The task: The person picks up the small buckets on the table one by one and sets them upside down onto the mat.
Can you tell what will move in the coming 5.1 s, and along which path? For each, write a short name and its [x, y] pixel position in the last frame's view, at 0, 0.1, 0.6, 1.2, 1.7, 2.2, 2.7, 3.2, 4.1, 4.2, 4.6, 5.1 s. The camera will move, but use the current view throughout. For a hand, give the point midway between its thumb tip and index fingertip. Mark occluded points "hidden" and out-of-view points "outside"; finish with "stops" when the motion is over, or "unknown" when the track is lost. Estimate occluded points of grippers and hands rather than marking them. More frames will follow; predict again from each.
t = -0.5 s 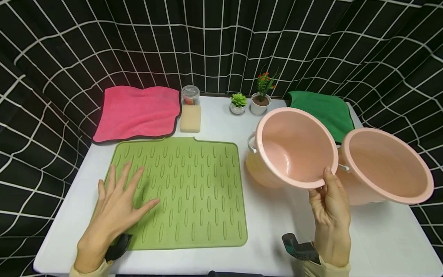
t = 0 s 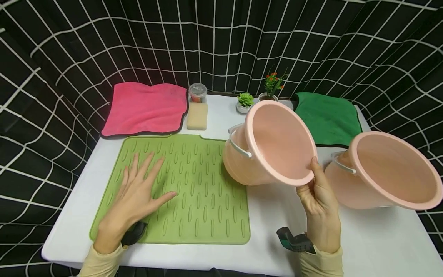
pink plastic bucket: hidden hidden [237, 150] [213, 160] [208, 164] [203, 162] [177, 159] [137, 162] [98, 174] [94, 175] [84, 181] [86, 184]
left hand: [174, 175] [177, 174] [188, 165] [173, 173] [176, 184] [175, 180] [153, 174] [117, 178] [72, 194] [68, 195] [57, 190] [51, 186]

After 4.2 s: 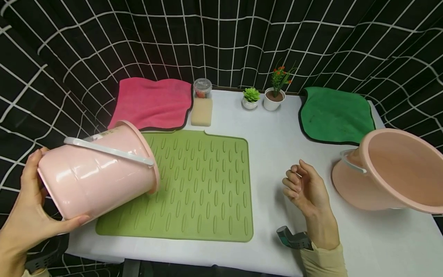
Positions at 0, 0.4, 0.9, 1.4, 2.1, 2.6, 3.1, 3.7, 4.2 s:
pink plastic bucket: [99, 172] [88, 178] [89, 180] [92, 178] [114, 169] [122, 165] [131, 163] [135, 161] [135, 162]
left hand: [73, 190] [62, 187] [55, 183] [67, 177] [105, 164] [122, 154] [139, 146] [147, 141] [146, 144]

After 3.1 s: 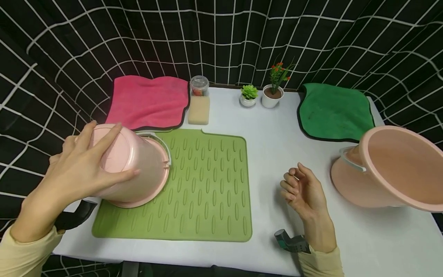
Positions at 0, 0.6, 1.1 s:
left hand: [134, 148] [142, 142] [141, 145]

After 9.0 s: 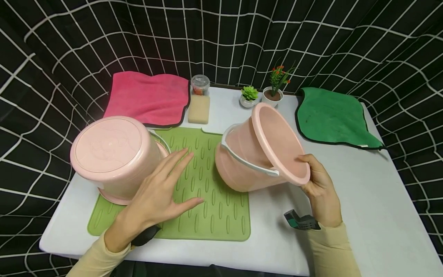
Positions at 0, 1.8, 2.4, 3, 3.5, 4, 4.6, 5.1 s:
pink plastic bucket: hidden [236, 156] [236, 152] [219, 152] [208, 156] [202, 161] [207, 161] [214, 160]
left hand: [203, 176] [205, 171] [208, 176] [205, 170] [203, 168] [207, 165] [220, 156] [235, 149]

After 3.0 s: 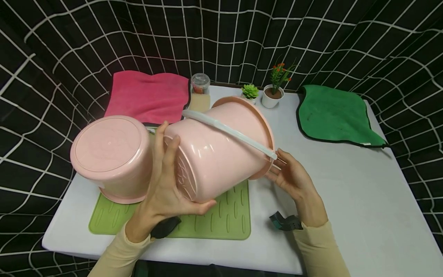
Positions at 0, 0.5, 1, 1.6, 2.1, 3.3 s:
pink plastic bucket: [217, 151] [206, 155] [200, 160] [206, 160] [213, 159] [217, 159]
left hand: [202, 169] [200, 168] [205, 164] [219, 155] [234, 148] [241, 140]
right hand: [277, 150] [296, 149] [308, 151] [308, 153] unknown

